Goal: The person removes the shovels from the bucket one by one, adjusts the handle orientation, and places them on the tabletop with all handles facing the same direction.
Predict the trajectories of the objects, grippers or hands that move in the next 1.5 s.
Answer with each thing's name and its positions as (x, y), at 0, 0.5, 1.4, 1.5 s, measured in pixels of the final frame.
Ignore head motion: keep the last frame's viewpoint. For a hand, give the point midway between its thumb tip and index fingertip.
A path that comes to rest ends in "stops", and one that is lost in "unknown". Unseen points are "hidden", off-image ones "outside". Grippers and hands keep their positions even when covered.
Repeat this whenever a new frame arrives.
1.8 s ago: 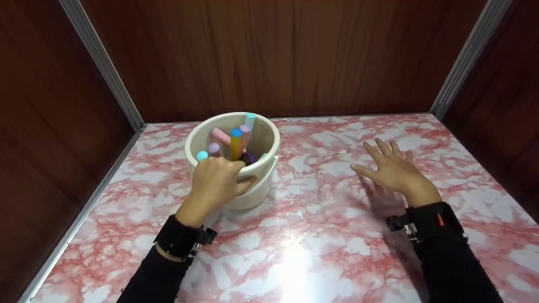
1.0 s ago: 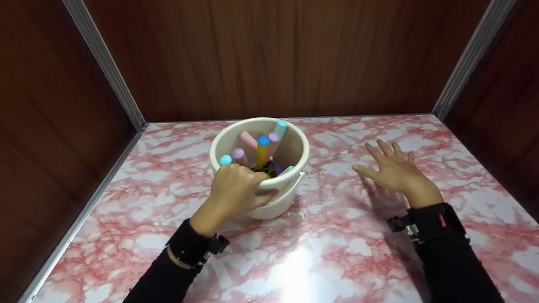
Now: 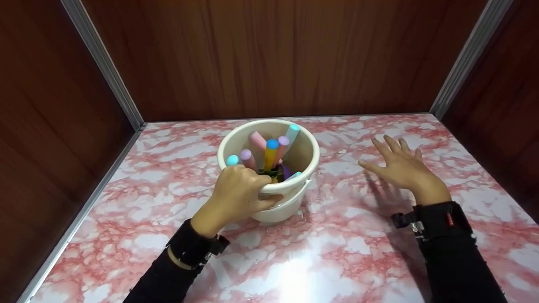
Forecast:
right hand: (371, 147) (362, 139) (266, 139) (265, 147)

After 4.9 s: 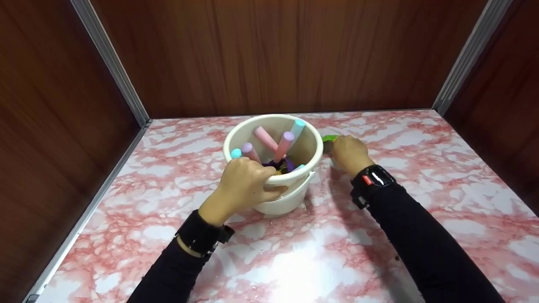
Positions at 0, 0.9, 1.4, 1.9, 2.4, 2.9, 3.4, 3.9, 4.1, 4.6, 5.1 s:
green shovel with yellow handle: (335, 141) (330, 150) (328, 150) stops
right hand: (344, 150) (334, 162) (337, 166) (334, 163) (334, 163) (333, 162) (341, 139) (303, 121) (286, 131) (279, 142) (281, 141)

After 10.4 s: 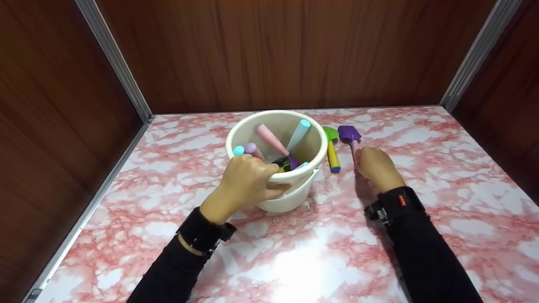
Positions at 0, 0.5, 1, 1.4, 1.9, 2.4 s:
right hand: (363, 163) (364, 163) (361, 159) (359, 120) (291, 141) (294, 143)

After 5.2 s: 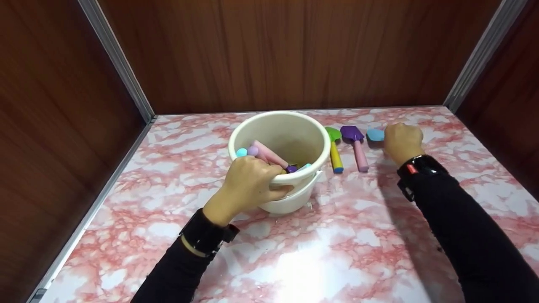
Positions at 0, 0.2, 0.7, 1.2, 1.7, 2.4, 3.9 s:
right hand: (397, 137) (394, 141) (390, 153) (391, 157) (395, 158) (391, 162) (366, 126)

